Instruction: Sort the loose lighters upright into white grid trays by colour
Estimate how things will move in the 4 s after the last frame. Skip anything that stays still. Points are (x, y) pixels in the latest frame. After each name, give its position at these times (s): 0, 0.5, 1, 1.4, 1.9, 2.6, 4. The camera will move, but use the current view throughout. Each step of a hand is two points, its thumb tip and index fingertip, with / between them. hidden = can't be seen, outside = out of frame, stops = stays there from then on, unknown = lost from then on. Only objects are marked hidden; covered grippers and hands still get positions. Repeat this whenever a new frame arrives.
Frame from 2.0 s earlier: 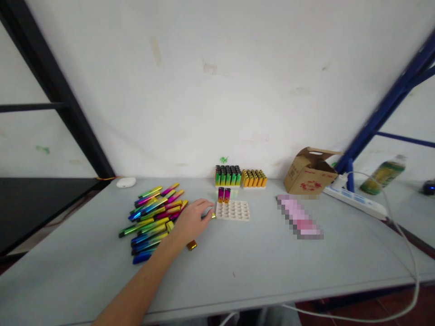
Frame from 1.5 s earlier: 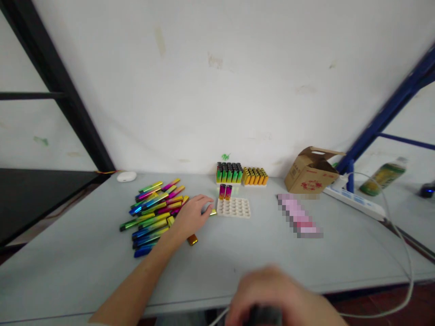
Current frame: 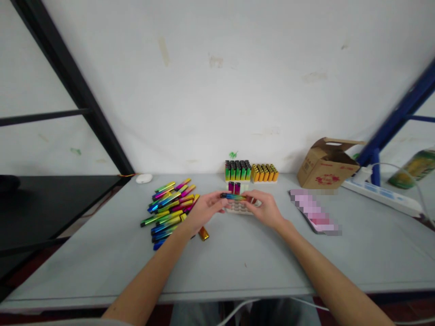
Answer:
blue and yellow gradient lighter: (233, 197) (220, 208) stops
pink and gold gradient lighter: (203, 233) (203, 233) (219, 228) (232, 216) (267, 181) (248, 198) (214, 198)
left hand: (227, 197)/(230, 192) (206, 187)/(207, 188) (206, 192)/(209, 190) (213, 199)/(216, 196) (227, 211)/(232, 208) (237, 212)/(238, 199) (210, 183)/(221, 199)
right hand: (243, 202)/(239, 197) (225, 215)/(224, 214) (211, 245)/(216, 235) (231, 219)/(223, 216) (267, 176)/(263, 172) (241, 198)/(244, 189) (247, 198)/(247, 189)

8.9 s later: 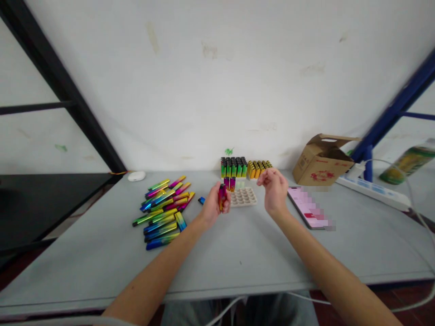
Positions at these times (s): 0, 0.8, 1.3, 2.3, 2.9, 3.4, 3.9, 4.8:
pink and gold gradient lighter: (222, 197) (218, 197) (219, 197) (222, 196) (236, 193) (255, 188) (259, 189) (248, 187)
left hand: (220, 180)/(228, 199) (218, 184)/(220, 203) (218, 184)/(220, 202) (221, 184)/(229, 196) (241, 202)/(241, 198) (239, 213)/(241, 203) (236, 217)/(239, 204) (240, 224)/(242, 210)
right hand: (269, 171)/(266, 178) (254, 186)/(251, 187) (253, 187)/(251, 187) (254, 186)/(251, 187) (237, 191)/(237, 189) (254, 184)/(249, 181) (258, 180)/(249, 179) (248, 184)/(252, 180)

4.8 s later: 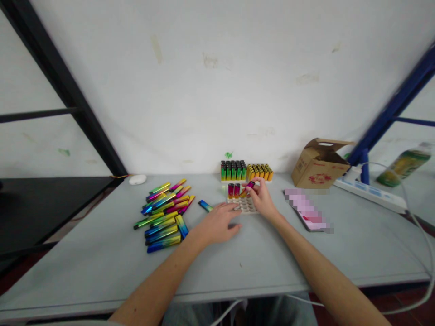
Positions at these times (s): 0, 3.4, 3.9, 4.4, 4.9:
pink and gold gradient lighter: (186, 205) (190, 213) (224, 175) (256, 179) (231, 193)
right hand: (247, 187)/(251, 183) (192, 213)/(190, 210) (226, 179)/(219, 173) (256, 173)/(248, 177) (233, 200)/(233, 183)

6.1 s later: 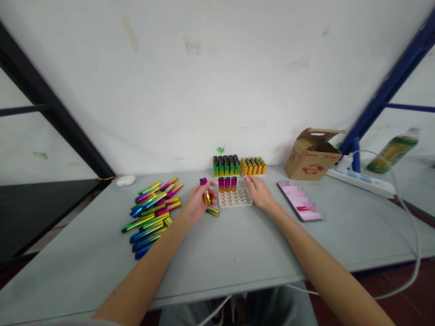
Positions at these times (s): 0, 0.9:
left hand: (212, 182)/(214, 185) (210, 185)/(207, 208)

